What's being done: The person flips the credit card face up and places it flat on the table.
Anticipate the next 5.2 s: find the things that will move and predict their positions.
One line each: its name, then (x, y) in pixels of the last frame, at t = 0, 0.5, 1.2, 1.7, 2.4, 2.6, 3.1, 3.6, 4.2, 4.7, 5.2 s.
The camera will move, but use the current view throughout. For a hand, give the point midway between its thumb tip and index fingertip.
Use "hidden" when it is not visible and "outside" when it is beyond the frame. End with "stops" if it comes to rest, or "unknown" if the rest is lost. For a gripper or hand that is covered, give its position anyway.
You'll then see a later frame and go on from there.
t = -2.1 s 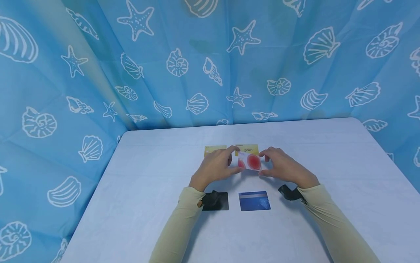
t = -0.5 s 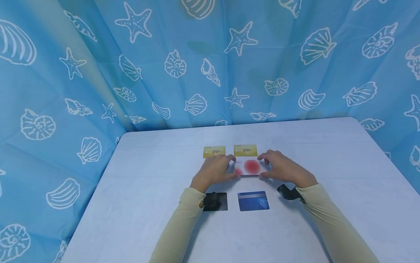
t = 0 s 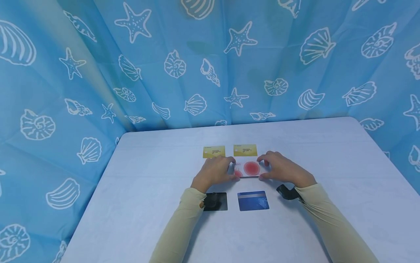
left hand: (239, 169) (239, 170) (239, 171) (240, 171) (239, 170) (240, 170) (239, 170) (237, 164) (230, 160) (221, 170) (214, 183)
right hand: (259, 169) (259, 170) (259, 170) (259, 170) (259, 171) (259, 171) (259, 171) (260, 166) (256, 157) (247, 160) (235, 172)

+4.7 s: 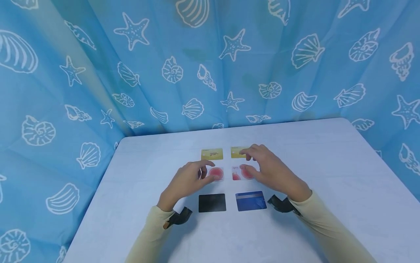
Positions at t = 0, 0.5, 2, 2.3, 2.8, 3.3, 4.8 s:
left hand: (218, 171) (212, 184) (206, 200) stops
right hand: (243, 160) (232, 173) (225, 197) (225, 199) stops

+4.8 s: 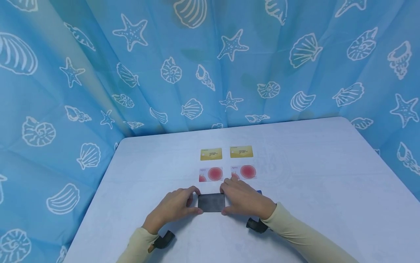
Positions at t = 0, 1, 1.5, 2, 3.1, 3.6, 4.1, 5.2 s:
black credit card: (211, 202) (213, 200) (213, 198) (214, 196) (214, 195) (214, 193) stops
left hand: (205, 201) (211, 198) (216, 197) (221, 194) (224, 193) (222, 191) stops
right hand: (225, 201) (224, 198) (224, 197) (224, 195) (222, 195) (223, 193) (222, 193) (221, 197)

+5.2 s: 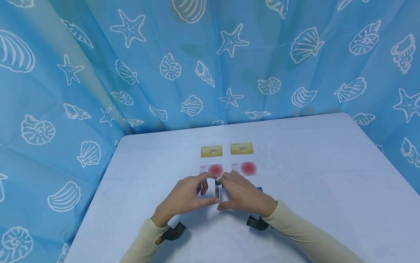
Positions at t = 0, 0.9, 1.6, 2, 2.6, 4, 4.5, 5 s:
black credit card: (217, 189) (216, 188) (215, 188) (213, 188) (213, 189) (212, 196) stops
left hand: (221, 187) (217, 185) (211, 185) (209, 186) (207, 186) (205, 195) stops

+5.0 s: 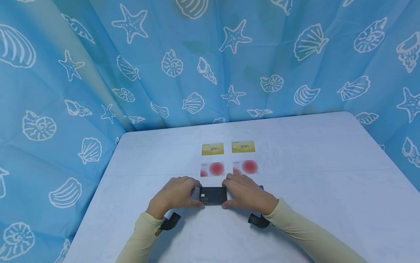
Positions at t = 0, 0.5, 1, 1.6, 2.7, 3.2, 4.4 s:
left hand: (206, 195) (206, 195) (206, 195) (206, 194) (212, 178) (225, 181) (242, 192)
right hand: (226, 195) (226, 194) (226, 195) (226, 194) (238, 169) (258, 168) (264, 191)

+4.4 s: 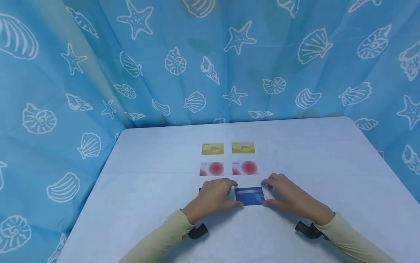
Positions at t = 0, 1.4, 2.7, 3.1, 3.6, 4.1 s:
left hand: (242, 193) (241, 192) (241, 193) (243, 191) (247, 189) (253, 189)

